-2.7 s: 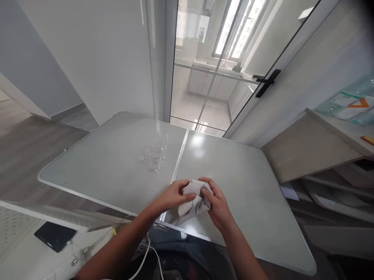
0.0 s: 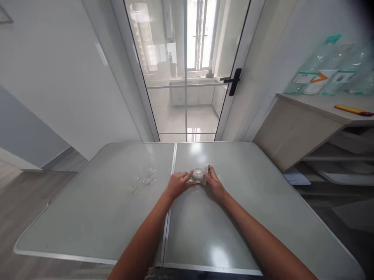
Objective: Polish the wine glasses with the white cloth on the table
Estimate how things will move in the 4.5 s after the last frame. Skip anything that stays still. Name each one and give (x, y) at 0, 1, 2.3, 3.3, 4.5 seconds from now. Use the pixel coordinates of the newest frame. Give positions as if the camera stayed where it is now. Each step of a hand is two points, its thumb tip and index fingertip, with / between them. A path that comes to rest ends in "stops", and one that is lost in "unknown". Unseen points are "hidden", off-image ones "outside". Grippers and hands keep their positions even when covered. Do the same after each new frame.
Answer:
white cloth: hidden (208, 177) hidden (205, 177) (211, 169)
clear wine glass: (195, 177) (203, 177) stops

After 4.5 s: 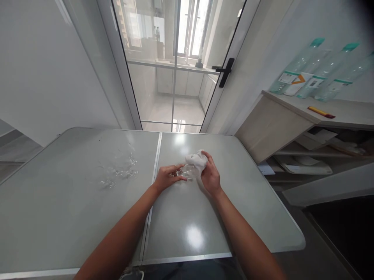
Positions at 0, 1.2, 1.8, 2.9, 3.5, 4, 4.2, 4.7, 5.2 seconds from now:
white cloth: (197, 161) (194, 169) (194, 168) (191, 159) (194, 171) (192, 168) (197, 158) (195, 169) (192, 169)
clear wine glass: (186, 172) (186, 173) (186, 169) (180, 160) (189, 173) (184, 165) (184, 163) (189, 173) (188, 171)
left hand: (186, 179)/(185, 166) (187, 181)/(185, 169) (184, 174)/(182, 169) (179, 167)/(178, 174) (186, 179)/(184, 180) (181, 169)/(180, 172) (180, 169)/(179, 173) (186, 179)/(184, 178) (183, 173)/(181, 176)
right hand: (206, 162)/(202, 152) (193, 173)/(193, 163) (198, 164)/(196, 163) (186, 175)/(185, 162) (194, 168)/(192, 170) (198, 164)/(194, 159) (191, 171)/(192, 160) (192, 171)/(189, 168) (201, 162)/(193, 163)

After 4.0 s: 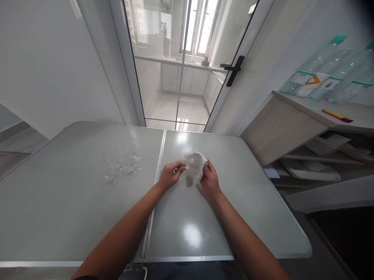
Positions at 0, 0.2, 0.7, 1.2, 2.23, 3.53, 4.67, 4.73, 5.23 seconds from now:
white cloth: (196, 167) (202, 158) (200, 168) (197, 169) (197, 166) (198, 165) (187, 172) (187, 171) (185, 175)
clear wine glass: (189, 164) (188, 162) (192, 172) (192, 171) (192, 168) (190, 167) (182, 166) (182, 165) (179, 164)
left hand: (185, 168)/(184, 171) (184, 168)/(183, 172) (189, 178)/(188, 177) (187, 172)/(185, 176) (187, 172)/(185, 175) (186, 169)/(185, 174) (184, 168)/(184, 156) (183, 168)/(183, 157) (182, 166)/(181, 156)
right hand: (203, 164)/(198, 159) (195, 171)/(197, 160) (196, 171)/(194, 168) (207, 162)/(198, 162) (198, 169)/(196, 162) (192, 168)/(189, 165) (187, 173)/(190, 174) (186, 173)/(189, 175) (189, 170)/(189, 175)

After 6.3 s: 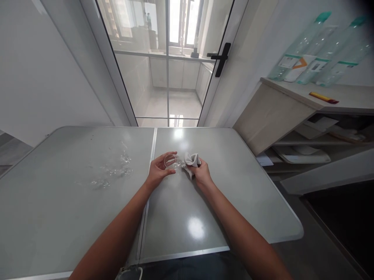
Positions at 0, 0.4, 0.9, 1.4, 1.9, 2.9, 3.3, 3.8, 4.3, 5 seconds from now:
white cloth: (192, 163) (189, 164) (179, 175) (197, 162) hidden hidden hidden hidden (173, 172) (176, 177)
clear wine glass: (174, 162) (170, 179) (166, 188) (163, 181) (167, 160) (210, 151) stops
clear wine glass: (125, 167) (125, 167) (125, 167) (125, 167) (125, 167) (125, 167) (125, 167) (125, 167) (120, 170) (153, 163)
left hand: (174, 170)/(171, 153) (172, 165)/(178, 162) (176, 178)/(178, 176) (170, 168)/(178, 162) (169, 164)/(168, 150) (170, 158)/(170, 155) (166, 162)/(168, 163) (128, 183)/(123, 179) (128, 166)/(118, 167) (161, 163)/(155, 162)
right hand: (185, 163)/(188, 161) (189, 171)/(188, 160) (181, 176)/(175, 159) (198, 158)/(195, 160) (184, 180)/(173, 170) (203, 167)/(205, 159) (203, 167)/(204, 159) (193, 166)/(192, 169) (186, 163)/(186, 167) (181, 173)/(184, 174)

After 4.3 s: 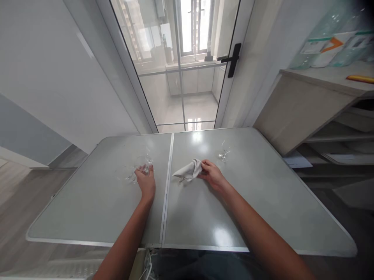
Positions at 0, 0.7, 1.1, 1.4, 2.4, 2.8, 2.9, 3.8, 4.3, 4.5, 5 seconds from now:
white cloth: (188, 171) (191, 176) (203, 162) (203, 163) (198, 169) (196, 170) (196, 169) (201, 167) stops
clear wine glass: (146, 169) (170, 163) (175, 162) (183, 166) (190, 171) (191, 172) (190, 170) (193, 171) stops
left hand: (152, 166)/(144, 167) (178, 163)/(173, 162) (180, 166)/(174, 165) (185, 171)/(181, 168) (192, 179)/(186, 170) (193, 180)/(188, 171) (192, 180)/(189, 170) (192, 178)/(190, 168) stops
right hand: (200, 163)/(200, 167) (196, 172)/(198, 173) (208, 159)/(208, 157) (209, 159)/(209, 156) (200, 168)/(194, 156) (197, 173)/(190, 163) (200, 168)/(193, 161) (204, 163)/(199, 156) (205, 164)/(200, 159) (205, 161)/(200, 154) (204, 161)/(200, 157)

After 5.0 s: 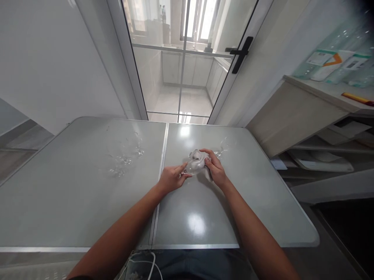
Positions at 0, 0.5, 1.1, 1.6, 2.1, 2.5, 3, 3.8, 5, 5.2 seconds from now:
white cloth: (199, 162) (200, 167) (201, 171) (199, 170) (196, 168) (198, 165) (202, 166) (196, 165) (198, 169) (197, 163)
left hand: (190, 175)/(189, 164) (190, 175)/(189, 165) (189, 177)/(190, 168) (189, 176)/(190, 167) (188, 175)/(189, 166) (188, 175)/(189, 165) (190, 176)/(190, 166) (186, 172)/(186, 171) stops
right hand: (206, 157)/(200, 152) (206, 160)/(197, 157) (204, 161)/(195, 157) (203, 159)/(196, 154) (202, 160)/(194, 157) (202, 161)/(195, 158) (204, 160)/(200, 162) (206, 165)/(194, 156) (200, 162)/(191, 162) (201, 159)/(195, 159)

